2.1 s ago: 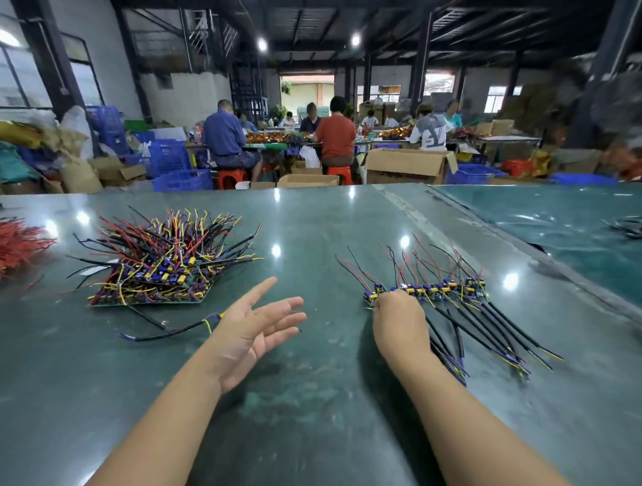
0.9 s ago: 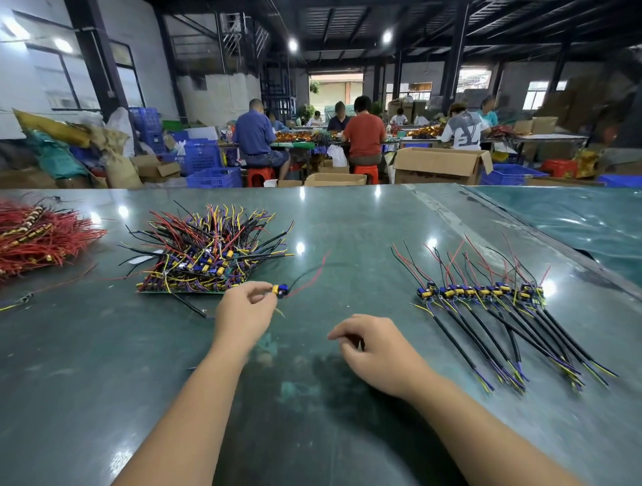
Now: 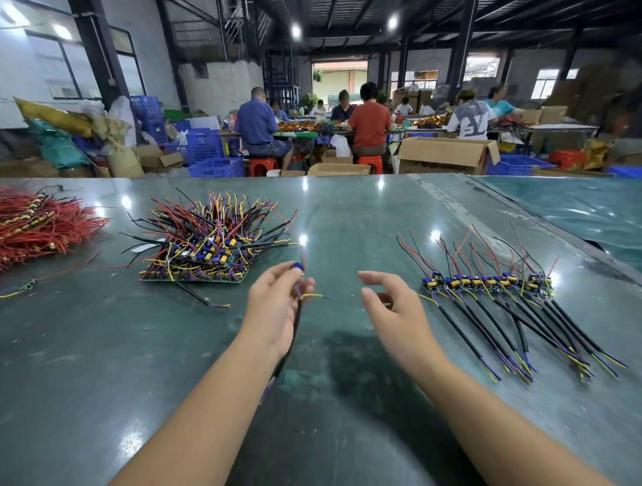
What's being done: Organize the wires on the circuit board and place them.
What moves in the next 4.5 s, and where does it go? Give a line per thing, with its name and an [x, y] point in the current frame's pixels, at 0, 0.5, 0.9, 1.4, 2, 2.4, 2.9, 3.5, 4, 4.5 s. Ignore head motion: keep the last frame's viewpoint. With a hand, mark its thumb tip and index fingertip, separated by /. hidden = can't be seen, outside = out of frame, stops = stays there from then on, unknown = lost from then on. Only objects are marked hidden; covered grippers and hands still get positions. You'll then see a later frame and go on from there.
small wired circuit board: [297, 275] [320, 277] [336, 289] [344, 298] [334, 311] [312, 344] [317, 333] [314, 352] [334, 317] [318, 299]
left hand: [300, 271]/[299, 267] [325, 279]/[317, 268] [328, 279]/[343, 273] [335, 288]/[351, 297] [332, 275]/[342, 285] [273, 245]/[294, 257] [253, 235]/[303, 245] [243, 246]/[266, 266] [342, 291]/[360, 297] [314, 269]/[331, 285]
right hand: [363, 288]/[356, 272] [341, 297]/[351, 270] [334, 300]/[355, 287] [335, 303]/[354, 311] [325, 316]/[354, 330] [302, 354]/[332, 357] [306, 340]/[336, 352] [309, 361]/[336, 363] [322, 321]/[344, 328] [342, 303]/[356, 322]

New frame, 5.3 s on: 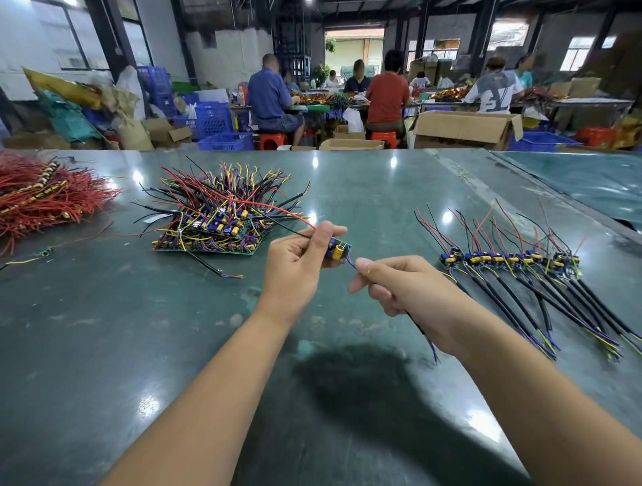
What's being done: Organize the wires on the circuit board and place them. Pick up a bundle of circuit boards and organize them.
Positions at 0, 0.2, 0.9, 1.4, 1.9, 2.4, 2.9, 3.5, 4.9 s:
small wired circuit board: [337, 251] [337, 250] [337, 245] [339, 246] [338, 251] [339, 255] [342, 258] [333, 252] [306, 249]
left hand: [326, 221]/[347, 232] [324, 221]/[346, 233] [324, 214]/[349, 224] [325, 224]/[348, 237] [350, 246]/[350, 245] [351, 249]/[353, 249] [363, 274]/[352, 252] [346, 261]/[343, 245] [323, 251]/[315, 240]
right hand: [356, 257]/[349, 292] [356, 254]/[362, 290] [361, 271]/[352, 289] [372, 251]/[371, 266] [374, 260]/[376, 277] [375, 255]/[372, 270] [377, 257]/[375, 277] [366, 259]/[362, 279] [375, 267]/[383, 296]

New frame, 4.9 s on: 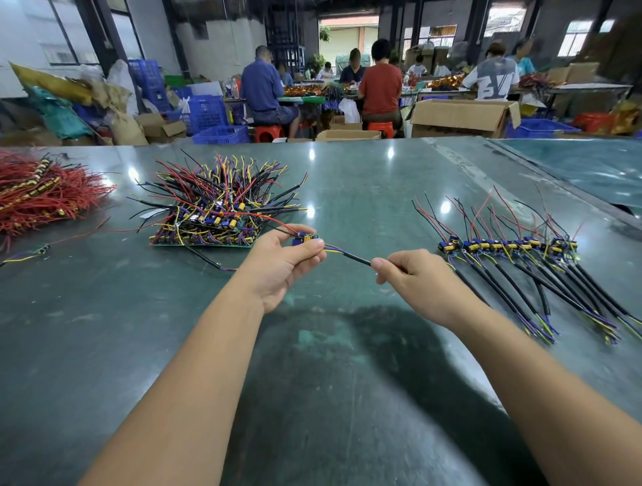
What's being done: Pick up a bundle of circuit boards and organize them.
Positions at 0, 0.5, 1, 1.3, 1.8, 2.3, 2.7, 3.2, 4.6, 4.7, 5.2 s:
small wired circuit board: [305, 240] [314, 242] [293, 234] [286, 236] [289, 244] [343, 253] [345, 250] [333, 258] [374, 244] [412, 238] [433, 240]
left hand: [322, 242]/[314, 230] [331, 246]/[323, 235] [310, 234]/[300, 224] [307, 236]/[297, 227] [309, 245]/[301, 236] [361, 261]/[355, 249] [341, 232]/[358, 241] [278, 215]/[301, 218] [359, 258]/[352, 243] [349, 257]/[341, 243] [337, 255]/[337, 243]
right hand: [374, 256]/[383, 285] [388, 263]/[391, 284] [394, 262]/[394, 282] [392, 260]/[398, 286] [403, 264]/[402, 267] [364, 258]/[370, 288] [365, 255]/[372, 286] [354, 265]/[366, 294] [396, 239]/[391, 265] [422, 238]/[422, 264] [437, 244]/[441, 248]

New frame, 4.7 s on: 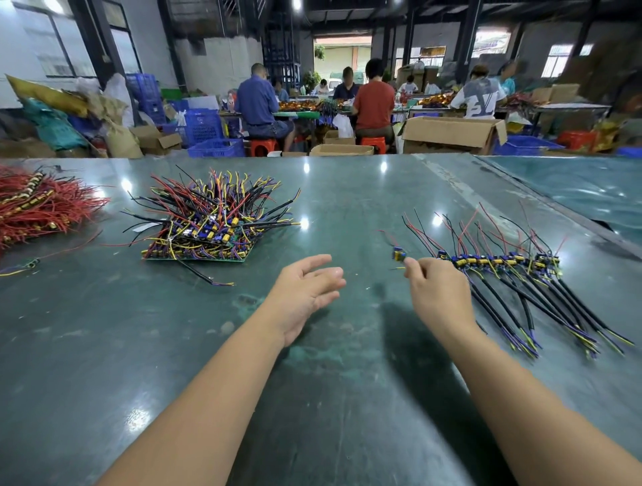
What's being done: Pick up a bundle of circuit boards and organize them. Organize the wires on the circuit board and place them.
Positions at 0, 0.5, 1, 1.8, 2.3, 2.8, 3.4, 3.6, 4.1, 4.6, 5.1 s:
small wired circuit board: [399, 255] [419, 257] [420, 262] [426, 260] stops
bundle of joined wired circuit boards: [210, 226] [210, 226] [210, 226] [210, 226] [210, 219] [210, 212] [308, 242] [312, 250] [286, 235] [329, 244] [330, 253]
left hand: [339, 272]/[332, 258] [328, 271]/[328, 258] [324, 270]/[326, 258] [262, 250]/[258, 239] unknown
right hand: [410, 254]/[411, 279] [424, 259]/[428, 263] [440, 267]/[434, 272] [398, 271]/[398, 268] [372, 280]/[367, 282] [376, 280]/[364, 271] [385, 254]/[376, 253] [376, 262]/[358, 255] [406, 241]/[394, 243] [375, 246]/[369, 249] [365, 257]/[363, 255]

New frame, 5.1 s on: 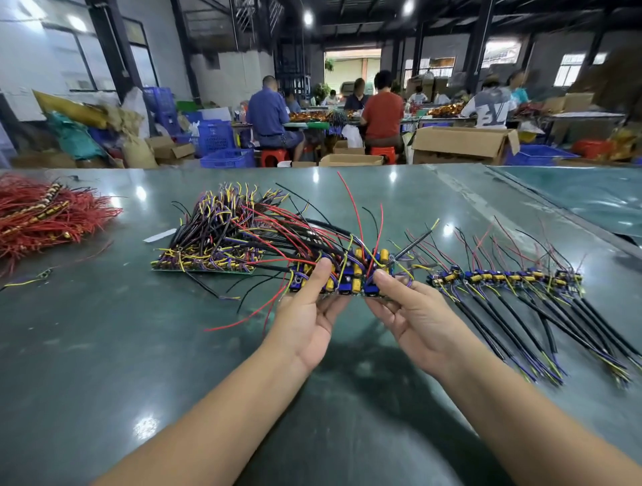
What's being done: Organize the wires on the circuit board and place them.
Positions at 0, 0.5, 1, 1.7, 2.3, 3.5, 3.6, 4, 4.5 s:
bundle of joined wired circuit boards: [339, 271] [340, 271] [340, 275] [286, 260] [224, 281] stops
small cluster of wired circuit boards: hidden hidden hidden [366, 273] [369, 269] [358, 286] [357, 288] [357, 305] [359, 295]
left hand: [332, 263]/[339, 262] [331, 263]/[343, 265] [322, 259]/[331, 260] [296, 242]/[302, 244] [338, 288]/[346, 271] [351, 283]/[354, 281] [352, 284]/[355, 280] [349, 289]/[354, 285] [349, 277]/[356, 275]
right hand: [375, 275]/[373, 272] [381, 276]/[382, 278] [380, 277]/[365, 275] [380, 273]/[370, 271] [385, 270]/[375, 267] [368, 290]/[359, 283] [368, 291]/[359, 286] [367, 303]/[356, 294] [372, 279]/[355, 286]

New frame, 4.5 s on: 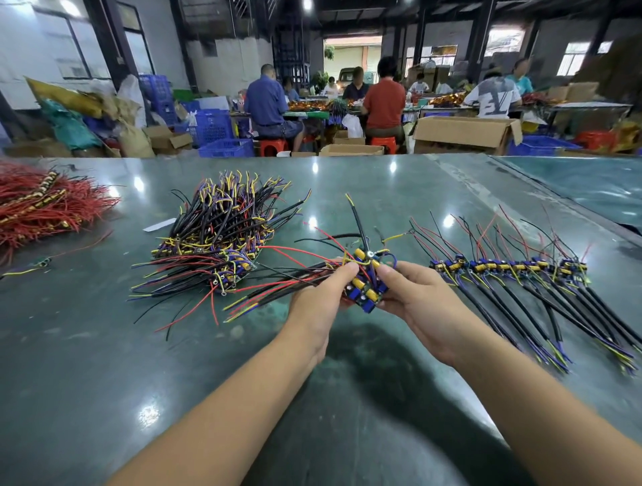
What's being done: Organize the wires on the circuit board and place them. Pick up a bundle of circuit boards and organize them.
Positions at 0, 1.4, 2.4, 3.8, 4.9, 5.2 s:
small cluster of wired circuit boards: [364, 284] [376, 295] [324, 292] hidden hidden [331, 276]
small wired circuit board: hidden hidden [451, 255] [378, 287] [392, 266] [380, 241]
small wired circuit board: hidden hidden [453, 231] [355, 286] [271, 259] [271, 259]
left hand: [354, 265]/[361, 263] [362, 288]/[370, 279] [335, 295]/[345, 284] [362, 286]/[369, 284] [367, 285]/[374, 282] [348, 261]/[359, 261]
right hand: [377, 267]/[360, 274] [389, 273]/[369, 276] [453, 234]/[448, 230] [378, 285]/[368, 288] [394, 259]/[391, 261] [400, 249]/[385, 254]

